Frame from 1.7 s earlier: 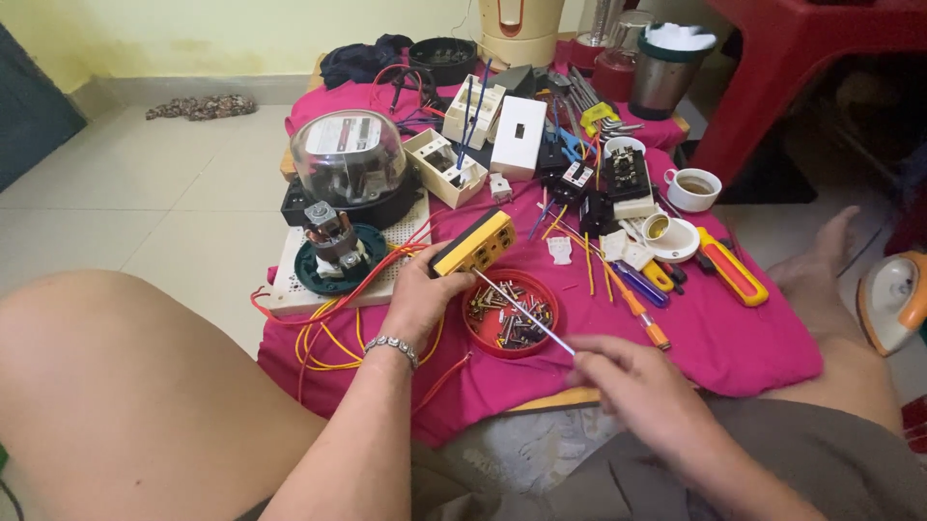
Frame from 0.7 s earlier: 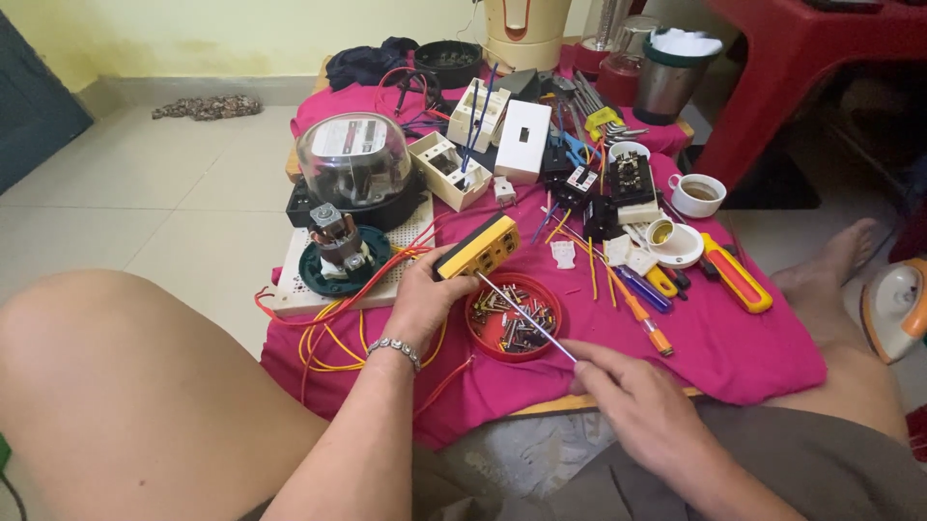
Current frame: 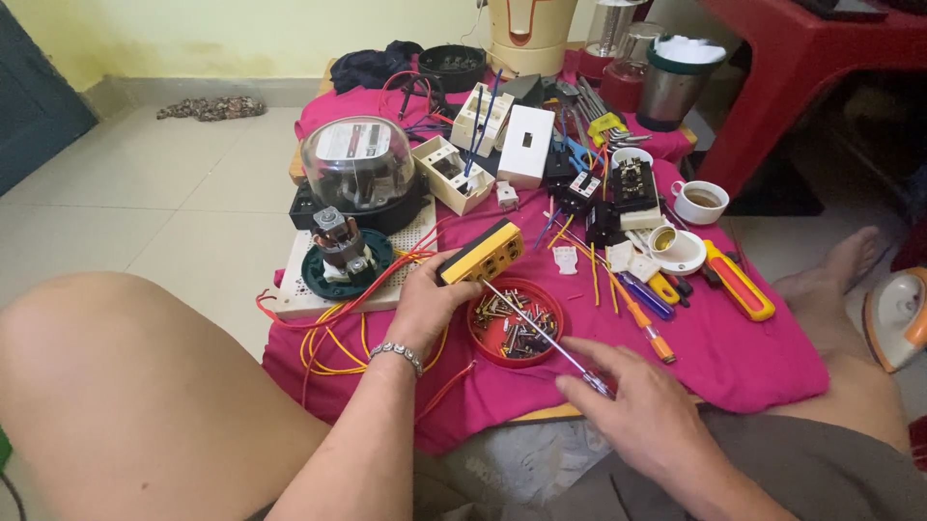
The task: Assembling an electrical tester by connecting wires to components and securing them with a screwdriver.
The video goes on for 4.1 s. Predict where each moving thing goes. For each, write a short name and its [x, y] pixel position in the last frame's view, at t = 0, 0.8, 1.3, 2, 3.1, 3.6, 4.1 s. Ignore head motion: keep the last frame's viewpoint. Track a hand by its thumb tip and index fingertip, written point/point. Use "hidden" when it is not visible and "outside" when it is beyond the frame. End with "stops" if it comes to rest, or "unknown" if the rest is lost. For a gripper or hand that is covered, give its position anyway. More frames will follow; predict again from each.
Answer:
right hand: [566, 387]/[570, 346] [576, 384]/[568, 350] [569, 391]/[561, 352] [575, 371]/[559, 388] [551, 361]/[555, 355] [551, 341]/[547, 347] [557, 342]/[553, 338]

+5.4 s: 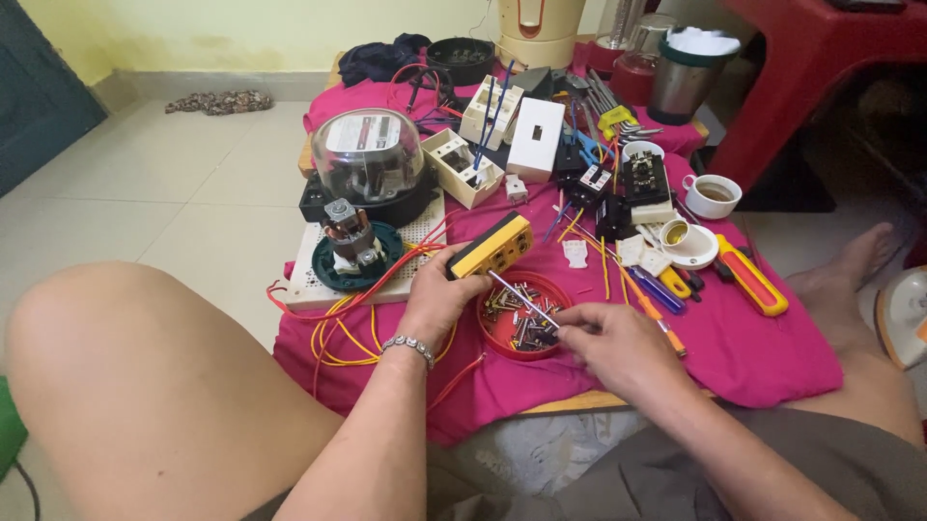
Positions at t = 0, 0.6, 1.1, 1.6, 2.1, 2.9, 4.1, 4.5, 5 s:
long screwdriver with red handle: [578, 340] [584, 340] [595, 347] [584, 332] [556, 309] [562, 306] [581, 307] [589, 323] [571, 318]
yellow socket cover: [495, 247] [497, 249] [514, 266] [489, 232] [503, 237] [471, 221] [467, 233] [469, 234] [456, 234]
black socket base: [479, 240] [484, 243] [508, 253] [469, 231] [489, 230] [457, 220] hidden [442, 233] [433, 226]
left hand: [492, 287]/[476, 247] [489, 288]/[479, 245] [486, 300]/[503, 250] [490, 269]/[466, 236] [498, 277]/[484, 233] [471, 265]/[453, 226] [479, 260]/[447, 229] [479, 235]/[450, 224] [466, 257]/[444, 223]
right hand: [562, 338]/[555, 330] [572, 337]/[563, 322] [586, 344]/[576, 330] [566, 322]/[558, 308] [513, 262]/[512, 271] [522, 292]/[533, 298] [576, 302]/[573, 290] [573, 344]/[562, 306] [581, 328]/[563, 316]

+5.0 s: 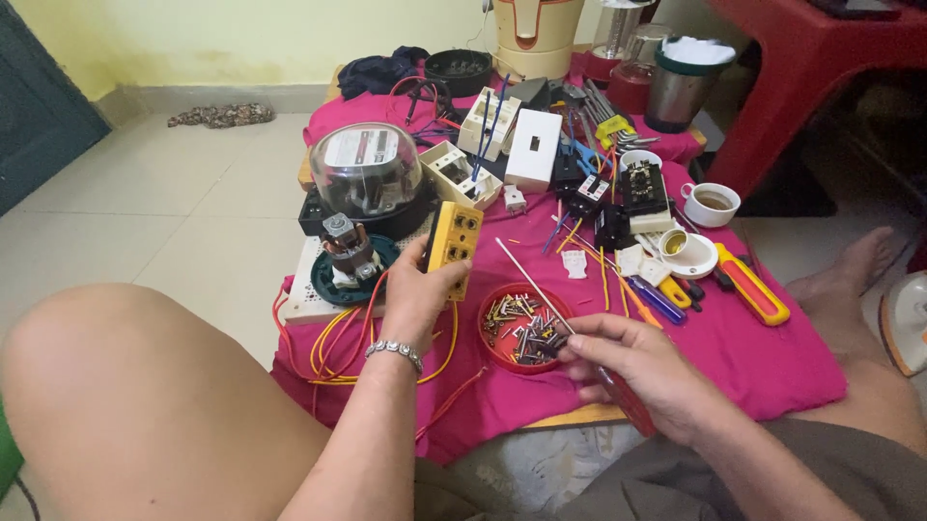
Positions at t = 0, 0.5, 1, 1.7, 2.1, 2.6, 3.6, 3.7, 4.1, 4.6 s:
long screwdriver with red handle: [571, 331] [567, 355] [587, 338] [583, 349] [581, 352] [589, 346] [576, 359] stops
yellow socket cover: [455, 247] [460, 245] [450, 252] [466, 263] [471, 264] [477, 262] stops
black socket base: [432, 240] [439, 239] [428, 240] [444, 251] [448, 252] [459, 254] stops
left hand: [464, 270]/[442, 237] [463, 267]/[443, 241] [456, 263]/[435, 237] [469, 278]/[453, 252] [472, 283]/[461, 258] [475, 290]/[467, 264] stops
right hand: [581, 341]/[562, 329] [581, 369]/[556, 338] [593, 361]/[575, 329] [588, 367]/[568, 340] [591, 363]/[564, 342] [592, 368]/[574, 340] [588, 369]/[557, 346] [583, 373]/[562, 345] [589, 363]/[559, 341] [588, 387]/[567, 341]

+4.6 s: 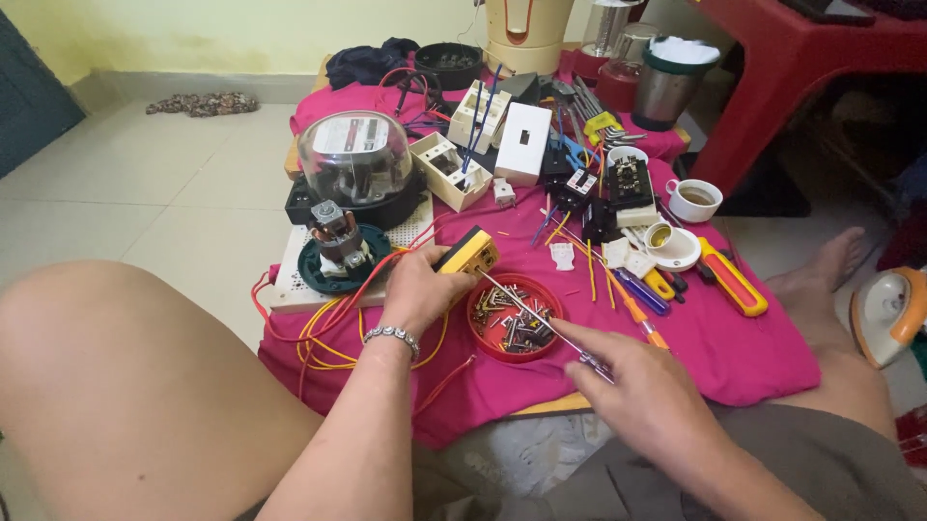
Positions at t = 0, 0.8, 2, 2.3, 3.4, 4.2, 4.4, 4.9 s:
long screwdriver with red handle: [571, 343] [566, 349] [556, 353] [557, 355] [561, 355] [536, 318] [524, 310] [543, 318]
right hand: [578, 375]/[558, 330] [569, 380]/[561, 346] [551, 357]/[553, 362] [549, 344]/[545, 356] [537, 343]/[544, 334] [492, 282]/[506, 290] [482, 274]/[500, 280] [496, 307]/[509, 318]

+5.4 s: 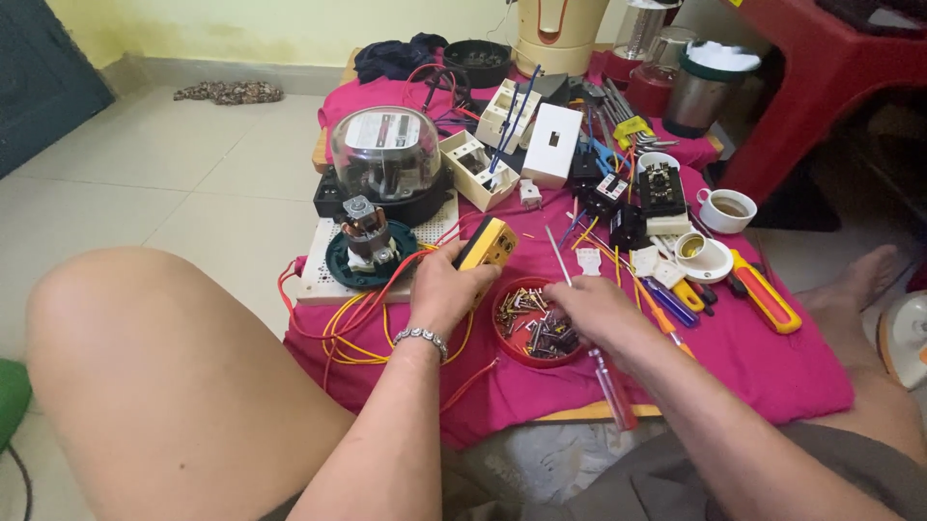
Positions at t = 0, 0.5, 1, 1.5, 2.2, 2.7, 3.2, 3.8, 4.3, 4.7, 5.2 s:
long screwdriver with red handle: [585, 321] [609, 290] [603, 304] stops
yellow socket cover: [490, 247] [481, 246] [508, 256] [532, 254] [564, 252] [574, 251] [757, 209] [759, 324] [751, 321] stops
black socket base: [472, 242] [455, 233] [474, 237] [496, 261] [492, 251] [478, 249] [468, 252] stops
left hand: [499, 275]/[482, 252] [491, 242]/[468, 232] [478, 238]/[479, 239] [474, 239]/[484, 243] [453, 230]/[487, 237] [461, 231]/[473, 239] [452, 243]/[467, 240] [453, 249]/[461, 243] [451, 248]/[461, 242] [452, 249]/[464, 242] [453, 241]/[458, 242]
right hand: [548, 297]/[552, 310] [601, 292]/[588, 267] [509, 286]/[539, 247] [527, 267]/[542, 250] [599, 251]/[562, 268] [605, 251]/[571, 264] [777, 228]/[754, 217] [797, 331]/[786, 340] [731, 299]/[747, 302] [665, 324]/[674, 322] [644, 309]/[641, 306]

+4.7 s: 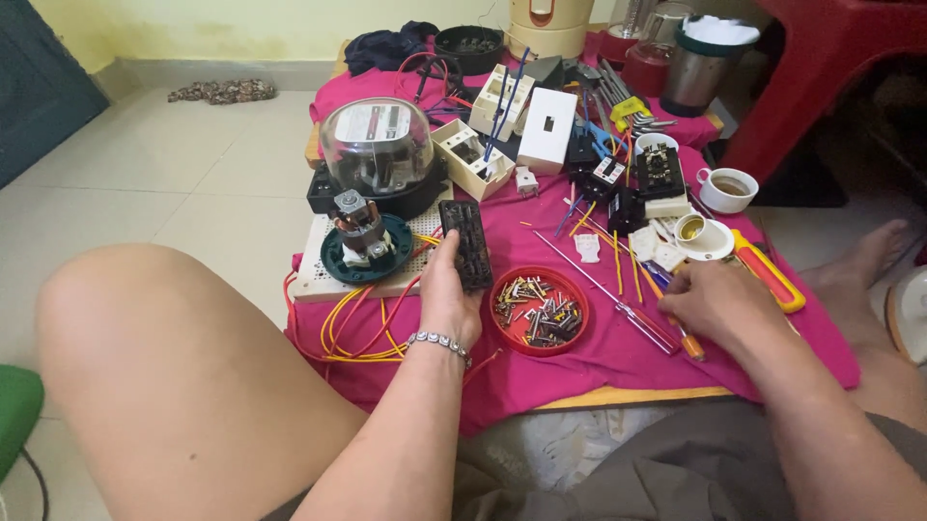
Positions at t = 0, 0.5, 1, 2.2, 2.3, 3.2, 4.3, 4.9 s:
long screwdriver with red handle: [601, 287] [601, 287] [619, 290] [587, 320] [585, 324] [592, 325] [587, 329] [586, 331]
black socket base: [465, 245] [465, 244] [459, 235] [486, 231] [487, 230] [495, 235] stops
left hand: [449, 238]/[461, 231] [450, 230]/[455, 231] [443, 219]/[449, 224] [456, 228]/[475, 220] [455, 224]/[477, 221] [467, 227]/[489, 230] [468, 231]/[486, 236] [467, 231]/[487, 242]
right hand: [668, 307]/[677, 305] [646, 292]/[643, 289] [638, 304]/[631, 300] [601, 335]/[578, 321] [607, 329]/[578, 329] [600, 350]/[581, 312] [598, 345]/[589, 323] [602, 347]/[582, 332]

